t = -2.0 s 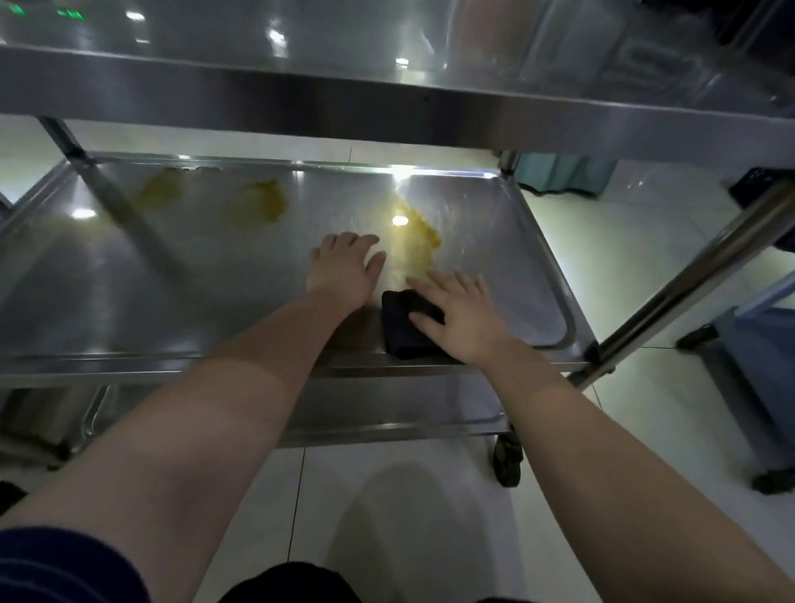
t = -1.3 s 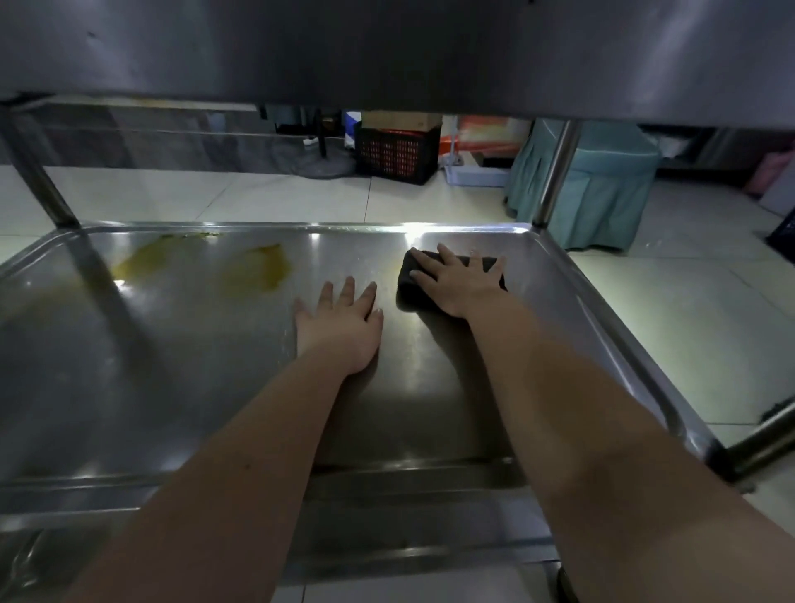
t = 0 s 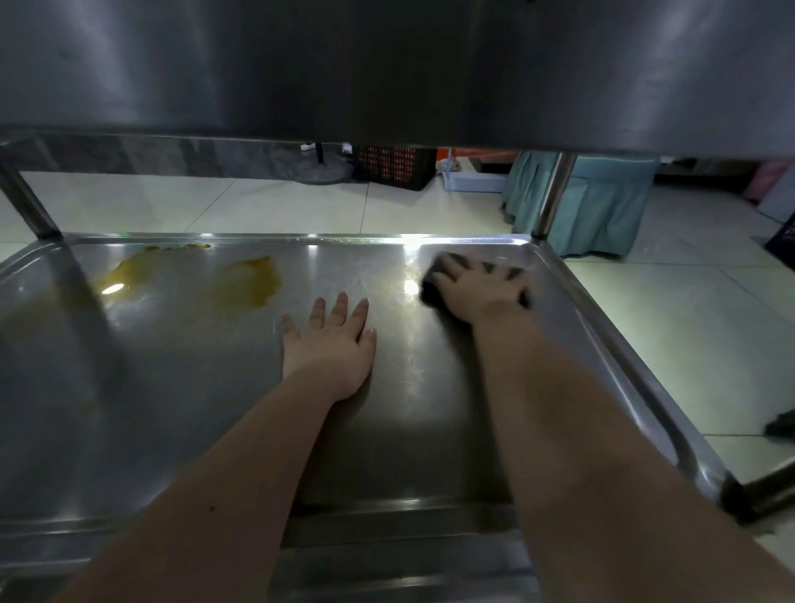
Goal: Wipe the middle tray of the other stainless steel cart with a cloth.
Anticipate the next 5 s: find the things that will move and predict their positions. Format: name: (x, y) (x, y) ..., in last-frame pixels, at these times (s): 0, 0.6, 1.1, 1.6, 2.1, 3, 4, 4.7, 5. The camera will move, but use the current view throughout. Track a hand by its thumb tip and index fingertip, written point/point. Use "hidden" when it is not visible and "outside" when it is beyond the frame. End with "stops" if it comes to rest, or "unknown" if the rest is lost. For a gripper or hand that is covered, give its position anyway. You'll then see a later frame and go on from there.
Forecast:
dark folded cloth: (475, 282) (440, 334) (452, 365) (480, 420) (538, 460) (301, 466) (268, 450) (348, 280) (333, 442)
left hand: (369, 325)/(362, 293) (361, 326)/(356, 294) (362, 327)/(359, 295) (364, 331)/(359, 298) (364, 332)/(359, 302) (388, 433)/(378, 378) (337, 470)/(349, 394) (392, 289)/(389, 262) (403, 465)/(411, 404)
right hand: (435, 280)/(439, 256) (413, 339)/(403, 304) (441, 366)/(432, 323) (447, 432)/(437, 378) (521, 454)/(515, 396) (384, 328)/(384, 303) (389, 330)/(389, 301) (412, 336)/(407, 304) (417, 339)/(407, 307)

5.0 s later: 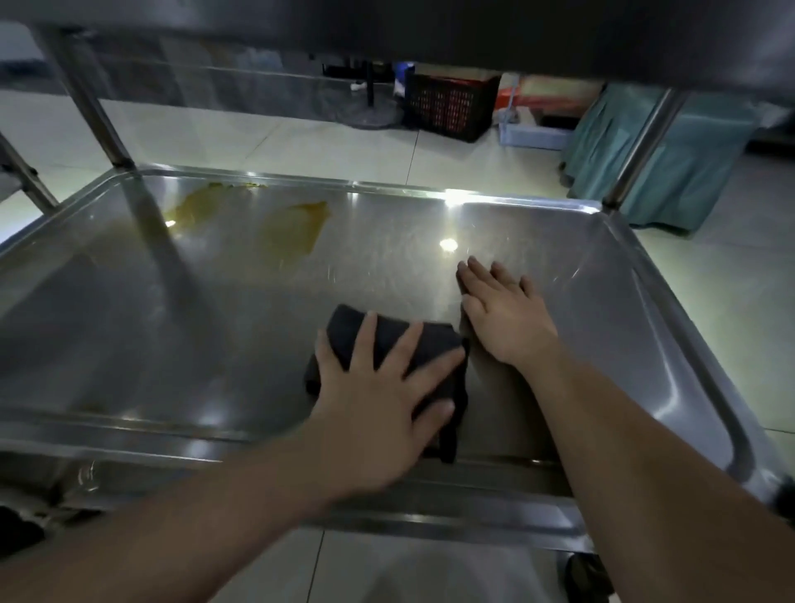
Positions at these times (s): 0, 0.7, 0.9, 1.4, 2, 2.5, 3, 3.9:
dark folded cloth: (388, 375) (409, 226) (402, 269) (209, 379) (275, 245) (220, 324) (261, 264) (50, 378)
left hand: (452, 404)/(462, 351) (455, 238)/(457, 214) (449, 286)/(457, 256) (274, 402)/(289, 339) (317, 262)/(325, 225) (263, 363)/(289, 311) (300, 284)/(315, 245) (101, 399)/(130, 331)
right hand: (469, 292)/(461, 260) (469, 294)/(478, 260) (478, 294)/(478, 261) (441, 275)/(442, 249) (348, 265)/(355, 237) (351, 262)/(356, 235) (347, 265)/(354, 239) (338, 260)/(345, 234)

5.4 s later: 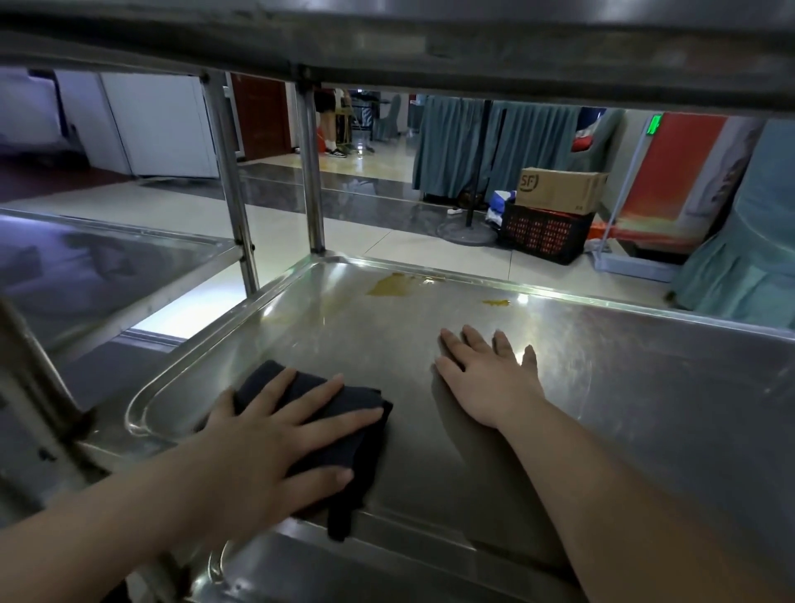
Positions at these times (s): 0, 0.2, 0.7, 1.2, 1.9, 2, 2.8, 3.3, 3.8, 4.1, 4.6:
dark folded cloth: (299, 433) (350, 347) (377, 327) (226, 427) (316, 299) (317, 298) (278, 338) (305, 304) (408, 319) (317, 306) (275, 329)
left hand: (346, 480)/(370, 406) (396, 362)/(405, 321) (418, 349)/(425, 316) (270, 441)/(289, 385) (361, 294)/(358, 280) (365, 292)/(363, 278) (326, 326)/(330, 302) (351, 296)/(350, 279) (451, 317)/(448, 298) (375, 293)/(359, 280) (327, 315)/(316, 296)
right hand: (443, 354)/(445, 323) (441, 354)/(445, 324) (445, 352)/(449, 325) (369, 340)/(368, 302) (342, 351)/(354, 318) (342, 350)/(355, 318) (340, 353)/(355, 323) (442, 356)/(452, 325) (459, 366)/(470, 333) stops

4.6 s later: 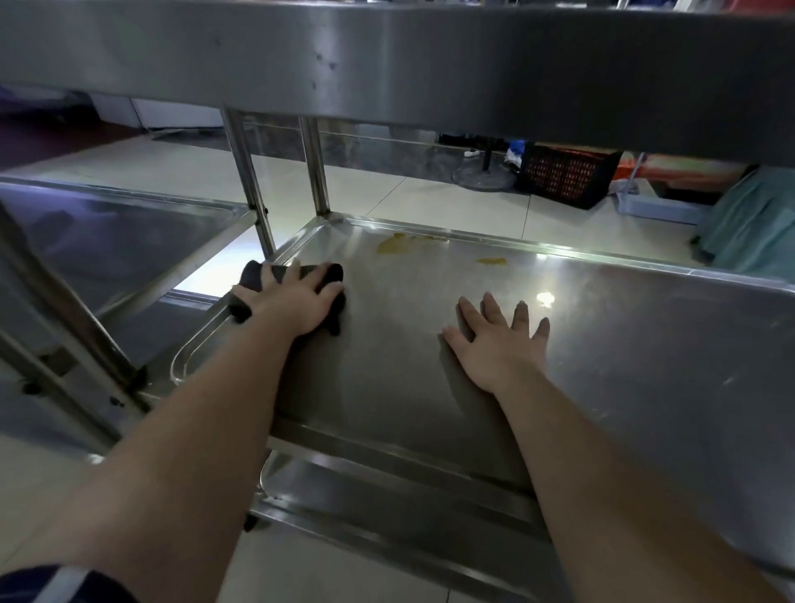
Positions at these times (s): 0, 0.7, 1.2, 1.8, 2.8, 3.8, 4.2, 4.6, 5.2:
dark folded cloth: (291, 292) (352, 375) (356, 387) (483, 408) (583, 315) (590, 316) (683, 339) (698, 350) outside
left hand: (335, 279)/(326, 261) (410, 375)/(405, 336) (415, 374)/(405, 333) (400, 302)/(400, 271) (415, 305)/(417, 280) (417, 307)/(418, 282) (571, 326)/(574, 296) (668, 325)/(668, 309) outside
right hand: (448, 325)/(464, 296) (454, 323)/(467, 296) (464, 321)/(471, 302) (413, 379)/(431, 333) (537, 281)/(563, 263) (533, 299)/(540, 271) (640, 313)/(640, 294) (695, 340)/(712, 331) outside

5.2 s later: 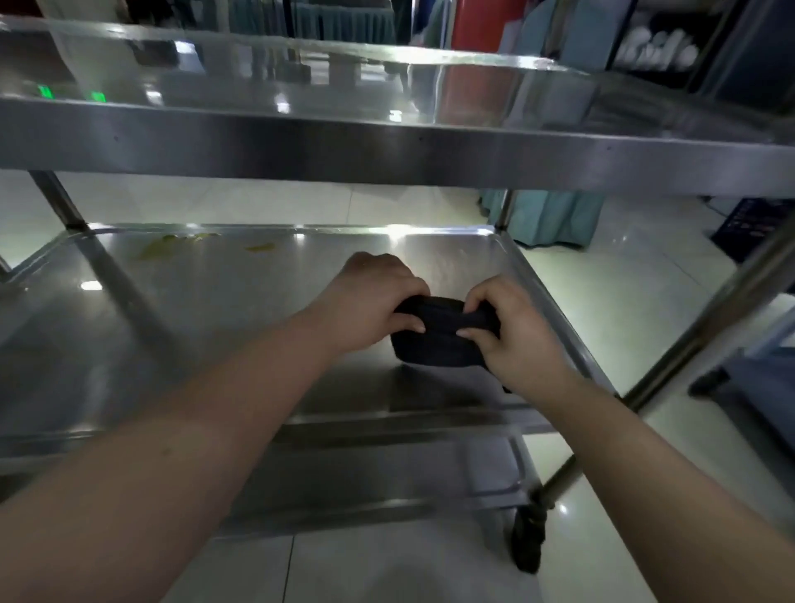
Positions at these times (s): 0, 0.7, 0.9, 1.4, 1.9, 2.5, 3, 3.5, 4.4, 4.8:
dark folded cloth: (445, 331) (457, 546) (453, 543) (443, 467) (438, 458) (424, 412) (411, 395) (470, 378) (458, 421) (383, 464)
left hand: (430, 323)/(428, 298) (436, 539)/(435, 516) (435, 538)/(435, 519) (399, 436)/(395, 412) (378, 440)/(364, 412) (374, 439)/(364, 412) (375, 440)/(363, 413) (376, 440)/(364, 413) (357, 440)/(349, 415) (338, 443)/(333, 417)
right hand: (468, 333)/(469, 314) (484, 542)/(472, 522) (483, 544)/(467, 523) (427, 469)/(433, 435) (416, 463)/(417, 430) (407, 427)/(409, 401) (393, 396)/(395, 374) (445, 380)/(453, 361) (440, 430)/(440, 404) (369, 485)/(364, 450)

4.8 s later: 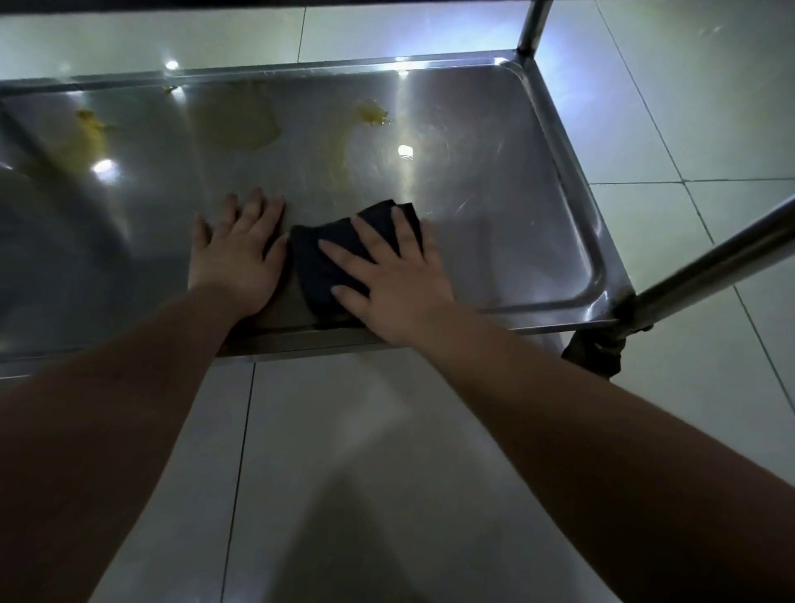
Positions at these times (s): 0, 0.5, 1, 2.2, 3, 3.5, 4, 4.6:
dark folded cloth: (358, 259) (393, 272) (497, 265) (348, 210) (405, 259) (231, 288) (179, 306) (240, 150)
left hand: (283, 233)/(275, 194) (279, 232)/(275, 194) (280, 231)/(276, 193) (261, 232)/(253, 192) (142, 228)/(140, 191) (131, 239)/(135, 205) stops
right hand: (334, 290)/(325, 239) (353, 290)/(356, 239) (460, 284)/(467, 232) (318, 218)/(314, 180) (379, 282)/(379, 233) (225, 309)/(221, 258) (134, 336)/(135, 283) (210, 165)/(220, 133)

